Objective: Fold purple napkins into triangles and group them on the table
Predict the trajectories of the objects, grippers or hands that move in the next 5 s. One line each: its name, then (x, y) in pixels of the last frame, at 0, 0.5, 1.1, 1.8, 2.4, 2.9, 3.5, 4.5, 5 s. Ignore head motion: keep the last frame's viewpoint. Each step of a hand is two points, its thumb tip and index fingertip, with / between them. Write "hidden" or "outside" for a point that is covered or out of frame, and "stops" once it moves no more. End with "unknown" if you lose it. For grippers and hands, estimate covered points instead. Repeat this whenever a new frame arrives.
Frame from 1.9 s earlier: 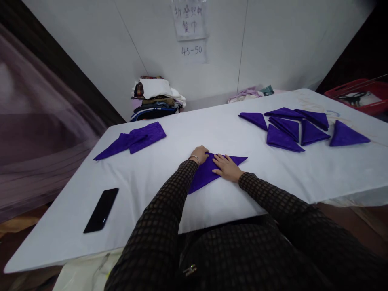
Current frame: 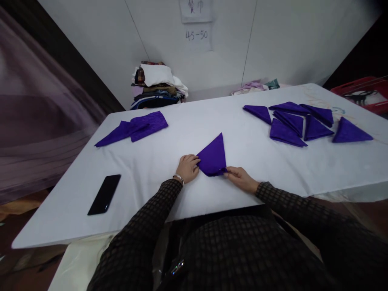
left hand: (197, 168)/(202, 161) (201, 174)/(201, 161) (200, 160)/(200, 165) (202, 159)/(202, 162) (201, 158)/(201, 162) (200, 158)/(197, 164) (199, 158)/(198, 163) (200, 163)/(197, 164) (197, 161)/(196, 165)
right hand: (226, 174)/(220, 174) (224, 165)/(225, 169) (224, 143)/(224, 144) (224, 143)/(223, 138) (223, 141)/(222, 136) (223, 141)/(222, 135) (222, 142)/(223, 139) (223, 142)/(222, 142) (222, 142)/(222, 142)

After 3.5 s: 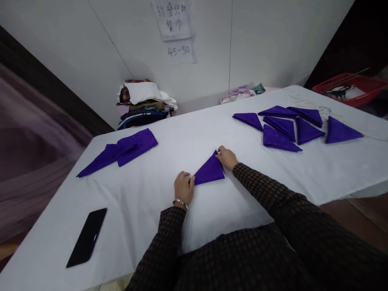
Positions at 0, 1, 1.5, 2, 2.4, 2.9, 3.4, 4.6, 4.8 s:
left hand: (193, 177)/(193, 183) (195, 182)/(192, 185) (191, 180)/(191, 186) (221, 180)/(213, 166) (221, 182)/(212, 166) (221, 182)/(213, 167) (220, 182)/(212, 167) (206, 165)/(204, 169) (195, 178)/(196, 180)
right hand: (216, 155)/(217, 152) (217, 156)/(216, 155) (217, 156)/(217, 155) (216, 155)/(217, 155) (212, 153)/(210, 149) (203, 169)/(200, 159) (209, 144)/(205, 142) (224, 169)/(225, 168) (225, 170)/(226, 168)

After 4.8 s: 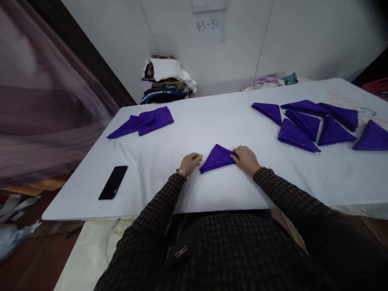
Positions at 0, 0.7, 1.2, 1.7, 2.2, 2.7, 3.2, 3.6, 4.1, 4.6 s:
left hand: (201, 157)/(202, 159) (201, 171)/(201, 171) (201, 171)/(200, 169) (200, 169)/(200, 169) (210, 168)/(212, 163) (207, 167)/(210, 167) (213, 166)/(215, 166) (227, 165)/(225, 152) (223, 165)/(226, 154) (227, 166)/(225, 152)
right hand: (231, 155)/(232, 154) (232, 155)/(233, 155) (233, 154)/(233, 155) (232, 155)/(232, 155) (232, 155)/(232, 155) (232, 155)/(232, 154) (232, 155)/(232, 154) (232, 155)/(232, 154) (206, 167)/(206, 152) (222, 166)/(222, 151)

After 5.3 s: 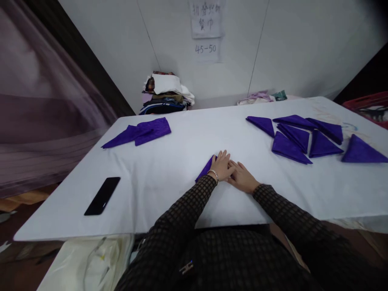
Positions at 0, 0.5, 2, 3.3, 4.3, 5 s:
left hand: (232, 168)/(229, 156) (218, 171)/(207, 159) (197, 178)/(200, 177) (198, 179)/(201, 176) (212, 171)/(210, 170) (215, 173)/(205, 162)

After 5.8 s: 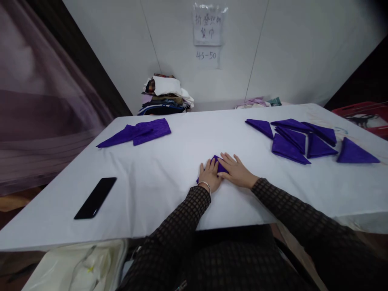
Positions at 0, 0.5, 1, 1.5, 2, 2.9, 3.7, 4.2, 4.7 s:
right hand: (218, 175)/(216, 159) (220, 177)/(219, 162) (252, 169)/(249, 161) (241, 170)/(243, 174) (242, 168)/(242, 170) (242, 172)/(240, 166) (241, 165)/(235, 162) (244, 170)/(236, 164) (212, 177)/(213, 162)

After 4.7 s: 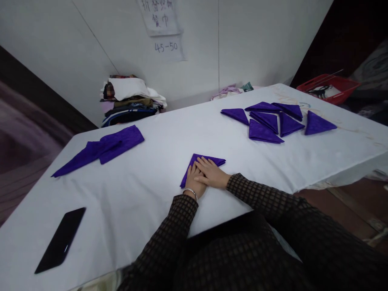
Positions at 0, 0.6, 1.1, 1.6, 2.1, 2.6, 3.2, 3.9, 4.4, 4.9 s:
left hand: (207, 176)/(207, 164) (211, 169)/(206, 162) (215, 167)/(204, 155) unknown
right hand: (194, 179)/(194, 162) (215, 177)/(213, 161) (215, 177)/(213, 161) unknown

